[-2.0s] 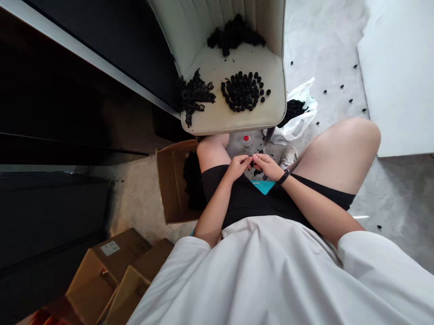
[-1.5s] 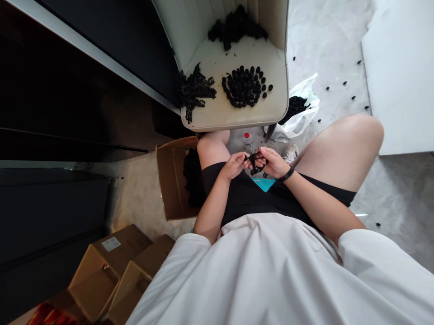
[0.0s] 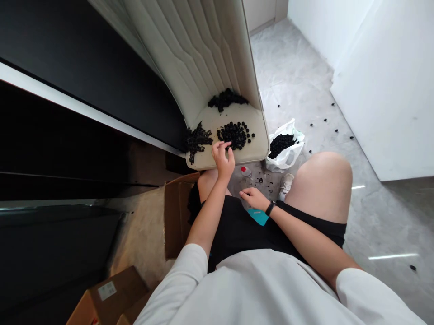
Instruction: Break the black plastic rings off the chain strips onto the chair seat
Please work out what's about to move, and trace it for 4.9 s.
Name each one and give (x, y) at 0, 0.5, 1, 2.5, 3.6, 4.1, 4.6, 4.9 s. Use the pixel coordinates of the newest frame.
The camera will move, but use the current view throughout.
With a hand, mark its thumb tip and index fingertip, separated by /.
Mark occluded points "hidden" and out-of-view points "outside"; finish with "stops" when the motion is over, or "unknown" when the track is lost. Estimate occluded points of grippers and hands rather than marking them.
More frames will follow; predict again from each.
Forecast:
black plastic chain strip: hidden (250, 186) (242, 190) (245, 199) (246, 194) (243, 195) hidden hidden
black plastic ring: hidden hidden hidden hidden (231, 193) (230, 183) (231, 146) (229, 140)
left hand: (231, 149)/(231, 143) (249, 191)/(248, 191) (248, 193)/(244, 190) (242, 193)/(241, 194) (228, 186)/(232, 197) (231, 184)/(233, 181) (236, 147)/(234, 143) (234, 142)/(232, 135)
right hand: (239, 193)/(249, 198) (242, 186)/(255, 190) (246, 184)/(242, 179) (238, 189)/(244, 195) (245, 180)/(249, 189) (237, 192)/(249, 198) (239, 197)/(249, 202) (241, 197)/(250, 202)

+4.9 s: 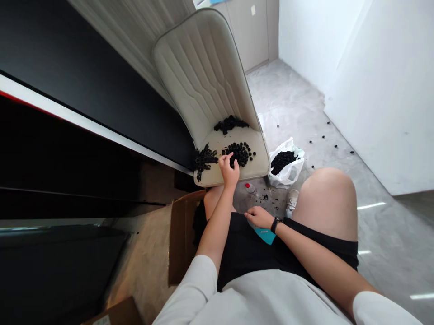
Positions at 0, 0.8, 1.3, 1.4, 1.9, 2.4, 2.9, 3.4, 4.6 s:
black plastic chain strip: hidden (249, 205) (246, 209) (246, 208) (247, 211) (247, 214) (248, 211) (248, 213) (252, 214)
left hand: (236, 161)/(234, 154) (252, 207)/(251, 209) (252, 209)/(253, 208) (252, 208)/(253, 207) (249, 207)/(253, 210) (245, 211)/(248, 214) (248, 208)/(244, 217) (245, 208)/(244, 216) (235, 205)/(234, 217)
right hand: (245, 214)/(254, 219) (249, 197)/(256, 202) (243, 203)/(250, 211) (244, 202)/(251, 211) (242, 204)/(247, 212) (242, 204)/(248, 212) (243, 201)/(252, 210) (244, 201)/(250, 211) (251, 203)/(254, 213)

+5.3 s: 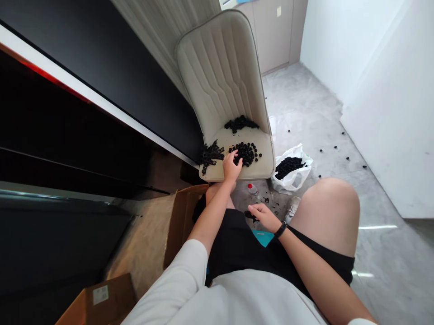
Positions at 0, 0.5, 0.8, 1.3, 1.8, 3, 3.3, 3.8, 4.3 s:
black plastic chain strip: (252, 215) (252, 206) (250, 203) (246, 204) (246, 207) (246, 211) (247, 208) (247, 207) (244, 213)
black plastic ring: hidden hidden hidden hidden hidden hidden hidden (230, 202) (236, 180)
left hand: (240, 159)/(239, 152) (245, 205)/(250, 203) (248, 202)/(249, 205) (245, 204)/(247, 202) (246, 204)/(248, 210) (247, 204)/(243, 214) (244, 204)/(244, 213) (226, 197)/(233, 209) (239, 181)/(237, 178)
right hand: (247, 205)/(256, 216) (245, 208)/(253, 212) (249, 202)/(254, 208) (247, 200)/(250, 207) (242, 203)/(253, 211) (242, 202)/(250, 210) (244, 201)/(251, 210) (248, 197)/(253, 204) (239, 210)/(249, 217)

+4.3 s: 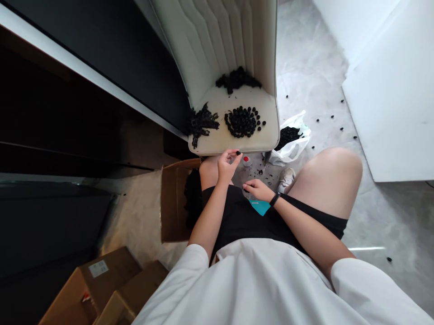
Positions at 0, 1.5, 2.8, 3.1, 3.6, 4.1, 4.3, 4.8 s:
black plastic chain strip: (247, 188) (251, 176) (256, 175) (260, 183) (265, 171) (230, 135) (213, 119) (218, 115)
short black chain strip piece: hidden hidden (239, 175) (240, 172) (243, 173) (245, 173) (244, 173) (249, 176)
left hand: (242, 154)/(239, 151) (248, 178)/(248, 184) (236, 171)/(243, 175) (237, 169)/(244, 169) (247, 176)/(247, 167) stops
right hand: (242, 185)/(252, 191) (253, 172)/(249, 170) (253, 171)/(251, 175) (253, 171)/(251, 177) (259, 174)/(256, 173) unknown

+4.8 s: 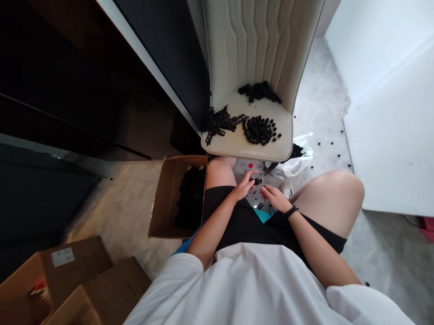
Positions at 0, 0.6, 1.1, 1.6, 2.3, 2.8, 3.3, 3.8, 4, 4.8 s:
short black chain strip piece: (256, 181) (255, 183) (255, 184) (254, 184) (248, 175) (249, 175) (239, 135) (261, 149) (267, 168) (268, 183)
left hand: (255, 180)/(257, 172) (257, 182)/(260, 175) (258, 181)/(254, 189) (255, 180)/(253, 188) (250, 173)/(249, 176) (252, 176)/(248, 171) (246, 134)/(240, 130) (265, 153)/(256, 148) (271, 174)/(262, 167) (272, 187)/(262, 187)
right hand: (261, 185)/(262, 193) (258, 181)/(259, 187) (257, 181)/(259, 189) (256, 182)/(257, 186) (262, 180)/(263, 185) (257, 183)/(259, 183) (256, 185)/(258, 185) (268, 184)/(265, 181) (273, 179)/(268, 187) (273, 182)/(273, 193)

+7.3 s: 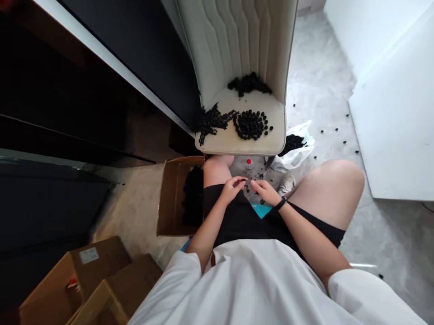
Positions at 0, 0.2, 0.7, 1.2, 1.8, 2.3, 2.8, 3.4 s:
black plastic ring: hidden hidden hidden hidden (258, 177) (233, 131) (261, 172) (264, 172)
right hand: (251, 182)/(256, 192) (254, 187)/(253, 189) (246, 187)/(246, 187) (248, 179)/(254, 186) (257, 174)/(260, 179) (225, 121)/(227, 123) (257, 173)/(256, 170) (267, 174)/(260, 167)

